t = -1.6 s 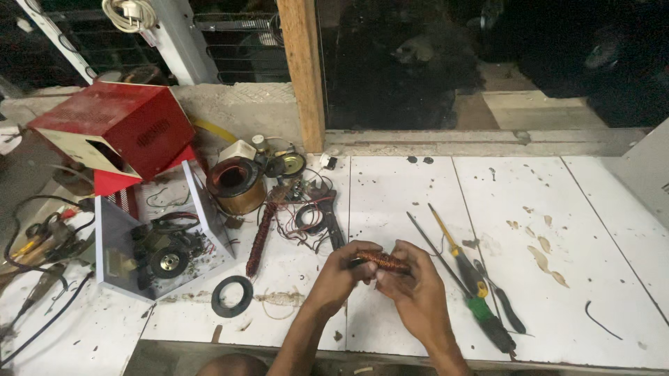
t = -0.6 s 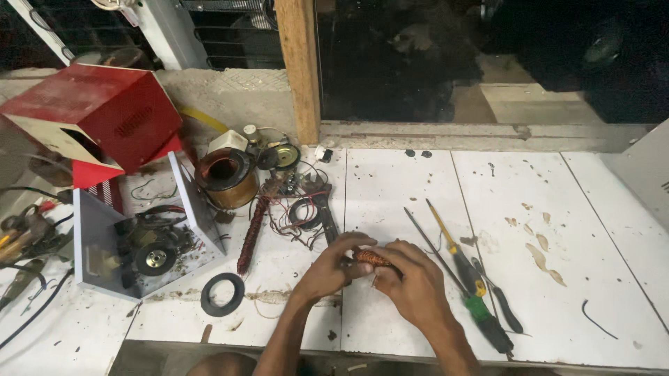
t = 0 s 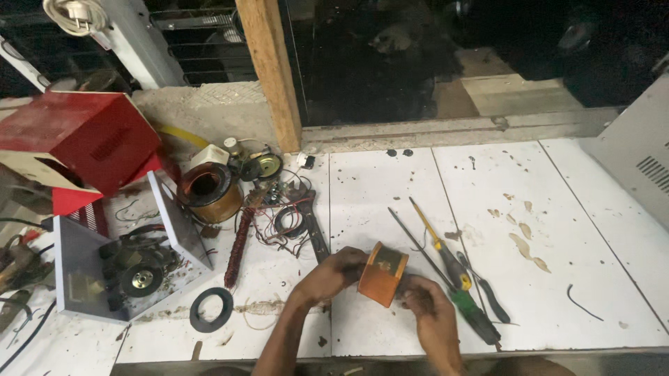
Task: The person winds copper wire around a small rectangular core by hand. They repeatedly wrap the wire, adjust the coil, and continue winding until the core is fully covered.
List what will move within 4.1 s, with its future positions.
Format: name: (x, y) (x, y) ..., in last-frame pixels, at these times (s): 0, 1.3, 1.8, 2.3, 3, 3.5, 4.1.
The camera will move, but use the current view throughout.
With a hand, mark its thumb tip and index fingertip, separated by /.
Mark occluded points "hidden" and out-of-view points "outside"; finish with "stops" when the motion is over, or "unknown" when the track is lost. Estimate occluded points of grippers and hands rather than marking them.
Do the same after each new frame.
copper wire bundle on a stick: hidden (398, 257) (376, 253) (369, 246) hidden hidden (419, 278)
left hand: (366, 274)/(379, 266) (393, 256)/(398, 247) (371, 248)/(377, 240) (361, 248)/(351, 217) (356, 269)/(362, 265) (361, 272)/(374, 278) (372, 263)/(374, 246)
right hand: (408, 294)/(406, 281) (413, 269)/(404, 268) (395, 261)/(386, 256) (372, 254)/(361, 238) (413, 270)/(413, 255) (409, 272)/(409, 257) (426, 286)/(433, 277)

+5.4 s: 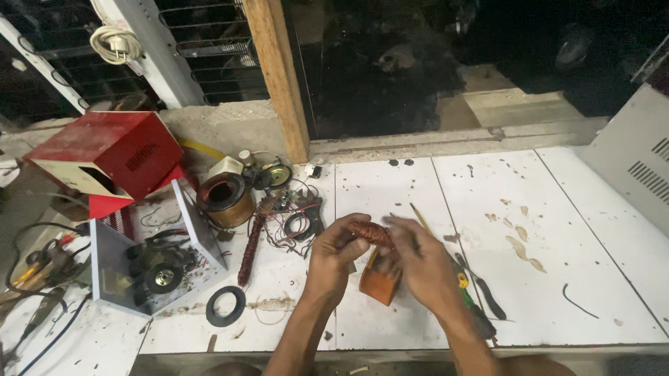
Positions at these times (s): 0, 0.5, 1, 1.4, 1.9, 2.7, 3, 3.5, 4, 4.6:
copper wire bundle on a stick: (371, 232) (362, 244) (362, 254) hidden hidden (399, 292) (453, 295) (388, 242) (379, 248) (374, 249)
left hand: (368, 243)/(365, 220) (342, 243)/(344, 237) (350, 253)/(357, 254) (353, 273)/(361, 257) (361, 266)/(371, 267) (374, 282)/(369, 257) (374, 260)/(371, 257) (388, 253)/(391, 231) (376, 255)/(380, 238) (362, 240)/(363, 220)
right hand: (394, 228)/(381, 221) (362, 255)/(375, 222) (358, 265)/(356, 249) (419, 264)/(420, 261) (398, 292)/(398, 274) (408, 288)/(403, 283) (470, 313)/(473, 296) (405, 256)/(421, 223) (388, 262)/(385, 253) (376, 260)/(374, 246)

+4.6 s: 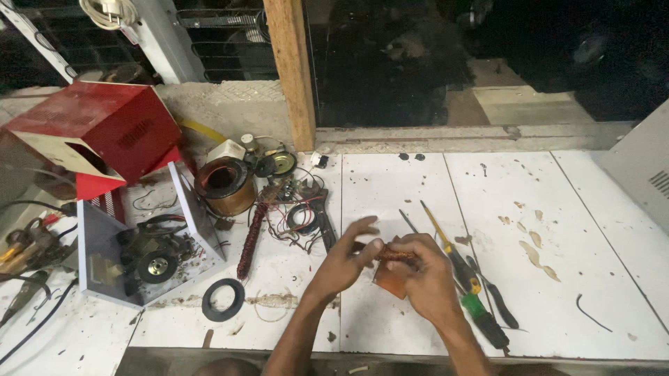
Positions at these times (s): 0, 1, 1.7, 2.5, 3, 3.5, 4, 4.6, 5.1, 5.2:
copper wire bundle on a stick: (389, 253) hidden hidden (392, 240) (368, 242) (371, 250) (362, 254) hidden hidden hidden
left hand: (378, 242)/(378, 220) (368, 263)/(388, 248) (385, 251)/(394, 261) (379, 244)/(389, 252) (376, 259)/(373, 232) (369, 267)/(368, 255) (360, 248)/(372, 253) (378, 270)/(383, 266) (370, 274)/(381, 266) (370, 262)/(376, 252)
right hand: (390, 264)/(389, 249) (412, 283)/(413, 267) (418, 279)/(414, 270) (407, 257)/(406, 250) (387, 248)/(383, 234) (384, 251)/(382, 239) (391, 261)/(390, 249) (414, 279)/(410, 279) (406, 297)/(406, 280) (405, 296)/(406, 281)

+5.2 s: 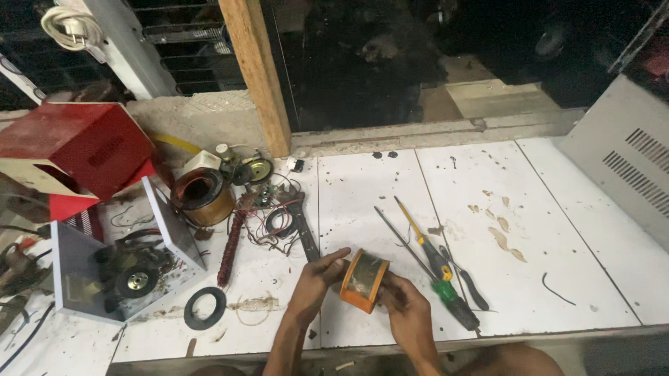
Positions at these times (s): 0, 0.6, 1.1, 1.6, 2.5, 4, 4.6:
copper wire bundle on a stick: hidden (425, 297) (371, 254) (368, 253) (352, 258) (399, 274) (350, 246)
orange and dark ring core: (364, 280) (370, 275) (368, 271) (368, 271) (368, 271) (371, 265) (361, 272)
left hand: (343, 260)/(351, 250) (375, 284)/(359, 255) (359, 247)/(368, 244) (343, 249)/(345, 227) (348, 262)/(346, 259) (351, 249)/(357, 240) (362, 257)/(361, 244)
right hand: (380, 289)/(381, 275) (448, 306)/(441, 294) (395, 261)/(386, 260) (380, 269)/(387, 258) (372, 266)/(373, 240) (407, 280)/(404, 269) (375, 258)/(370, 257)

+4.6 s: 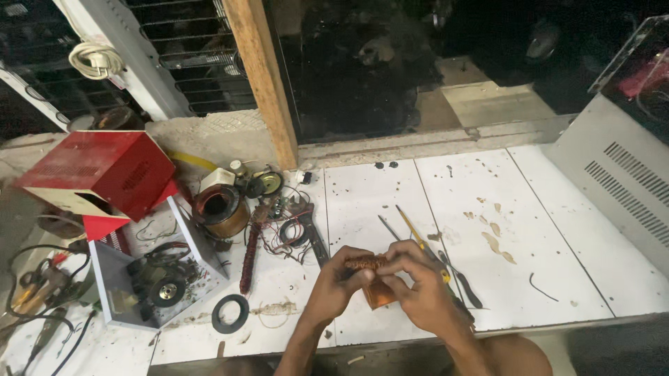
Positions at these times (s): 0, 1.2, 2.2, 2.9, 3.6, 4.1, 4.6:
copper wire bundle on a stick: (363, 262) (356, 275) hidden (419, 261) (375, 269) (356, 281) hidden
orange and dark ring core: (379, 288) (379, 288) (378, 276) stops
left hand: (372, 271)/(371, 259) (355, 283)/(361, 268) (363, 282)/(371, 269) (390, 280)/(382, 253) (364, 267)/(361, 250) (354, 281)/(348, 258) (362, 278)/(364, 273)
right hand: (385, 273)/(380, 273) (363, 277)/(354, 277) (398, 269)/(388, 264) (432, 270)/(432, 259) (379, 278)/(379, 272) (359, 276)/(356, 275) (400, 264)/(397, 260)

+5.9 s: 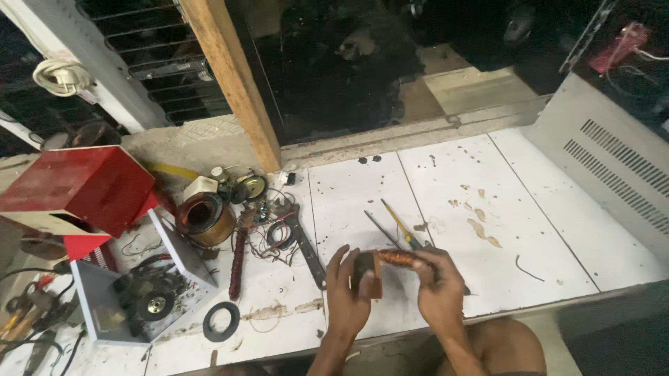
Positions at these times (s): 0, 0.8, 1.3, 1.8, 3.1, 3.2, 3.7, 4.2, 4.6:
copper wire bundle on a stick: (397, 258) (361, 267) (330, 265) (337, 268) hidden hidden (408, 265) (381, 249) (364, 248)
left hand: (368, 273)/(358, 251) (347, 257)/(352, 266) (333, 279)/(320, 266) (327, 272)/(327, 266) (348, 271)/(350, 263) (348, 258)/(352, 265) (342, 259)/(348, 253) (369, 252)/(369, 241) (351, 270)/(355, 257)
right hand: (419, 261)/(415, 254) (358, 278)/(354, 259) (333, 274)/(330, 254) (340, 273)/(338, 268) (386, 268)/(374, 263) (380, 267)/(374, 256) (405, 260)/(412, 255) (392, 260)/(387, 243) (371, 250)/(372, 248)

